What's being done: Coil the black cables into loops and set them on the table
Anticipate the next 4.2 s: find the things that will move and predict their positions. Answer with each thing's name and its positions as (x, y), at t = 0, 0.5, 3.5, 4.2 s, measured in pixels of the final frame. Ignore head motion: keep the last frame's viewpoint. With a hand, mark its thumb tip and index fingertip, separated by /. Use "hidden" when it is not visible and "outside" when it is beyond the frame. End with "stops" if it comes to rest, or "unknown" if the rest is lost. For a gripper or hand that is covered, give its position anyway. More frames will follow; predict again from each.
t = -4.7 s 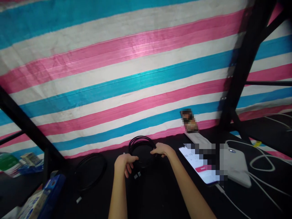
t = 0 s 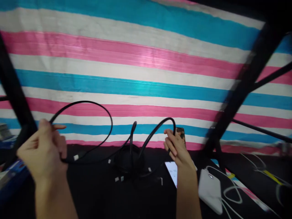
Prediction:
black cable: (116, 143) (125, 140) (122, 139) (140, 128)
left hand: (51, 120)/(63, 127) outside/(16, 141) unknown
right hand: (165, 130)/(162, 132) (177, 130)/(170, 132) (143, 137)/(139, 138) (163, 128)/(156, 127)

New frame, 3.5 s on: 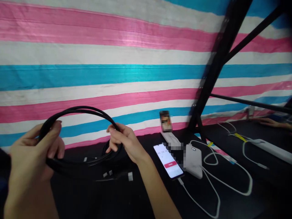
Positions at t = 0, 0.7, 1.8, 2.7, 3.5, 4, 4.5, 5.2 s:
black cable: (80, 137) (111, 119) (106, 131) (111, 132) (98, 117) (116, 118) (113, 124) (117, 148)
right hand: (109, 129)/(107, 131) (134, 114)/(127, 115) (121, 114)/(124, 111) (113, 126)/(117, 129) (109, 127)/(113, 127) (128, 115)/(126, 116) (126, 122)/(123, 123) (128, 145)/(131, 147)

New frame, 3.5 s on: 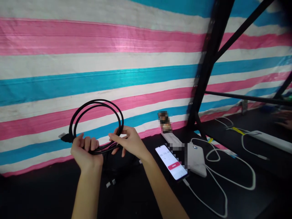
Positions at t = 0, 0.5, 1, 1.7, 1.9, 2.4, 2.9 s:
black cable: (97, 126) (115, 124) (113, 130) (118, 154) stops
left hand: (88, 134)/(81, 148) (104, 129)/(102, 129) (102, 138)/(93, 135) (111, 157)/(101, 161) (109, 157)/(100, 161) (99, 153)/(92, 157) (96, 152)/(89, 155)
right hand: (108, 136)/(112, 135) (127, 121)/(125, 122) (126, 127)/(123, 129) (130, 151)/(132, 152) (129, 150)/(132, 151) (130, 146)/(134, 148) (132, 143)/(135, 145)

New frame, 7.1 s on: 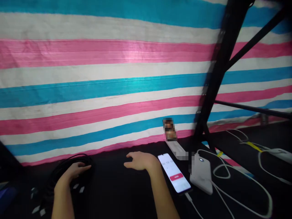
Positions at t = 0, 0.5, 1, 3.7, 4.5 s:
black cable: (71, 172) (69, 176) (67, 179) hidden (66, 181)
right hand: (125, 166)/(127, 157) (127, 168)/(129, 159) (126, 166)/(129, 159) (131, 167)/(133, 159) (131, 169)/(132, 160)

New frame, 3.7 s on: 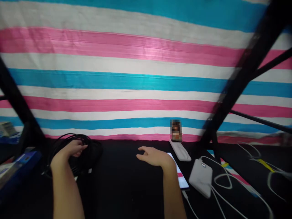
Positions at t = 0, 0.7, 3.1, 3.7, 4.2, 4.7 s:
black cable: hidden (79, 155) (117, 151) (126, 166) (128, 173) (128, 160)
right hand: (137, 155)/(138, 149) (136, 156)/(138, 150) (127, 151)/(130, 156) (137, 153)/(140, 151) (137, 159)/(136, 157) (133, 143)/(135, 144)

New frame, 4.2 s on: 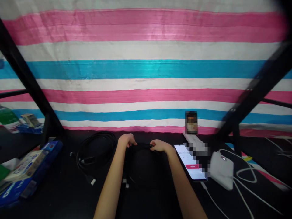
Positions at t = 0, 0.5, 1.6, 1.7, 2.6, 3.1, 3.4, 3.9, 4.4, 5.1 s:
black cable: (144, 163) (144, 151) (151, 132) (148, 131) (149, 130) (152, 120) (150, 124) (151, 125) (147, 118) (151, 118)
left hand: (137, 145)/(134, 145) (142, 135)/(138, 135) (135, 129)/(130, 146) (138, 127)/(138, 143) (131, 130)/(131, 138) (125, 119)/(128, 137) (125, 118)/(129, 136) (120, 107)/(125, 115) (132, 111)/(141, 124) (130, 121)/(131, 139)
right hand: (152, 151)/(150, 148) (149, 135)/(150, 135) (178, 116)/(170, 120) (179, 115)/(169, 119) (176, 115)/(171, 119) (176, 110)/(173, 115) (168, 111)/(163, 115) (158, 114)/(155, 114) (171, 108)/(168, 113) (173, 108)/(169, 112)

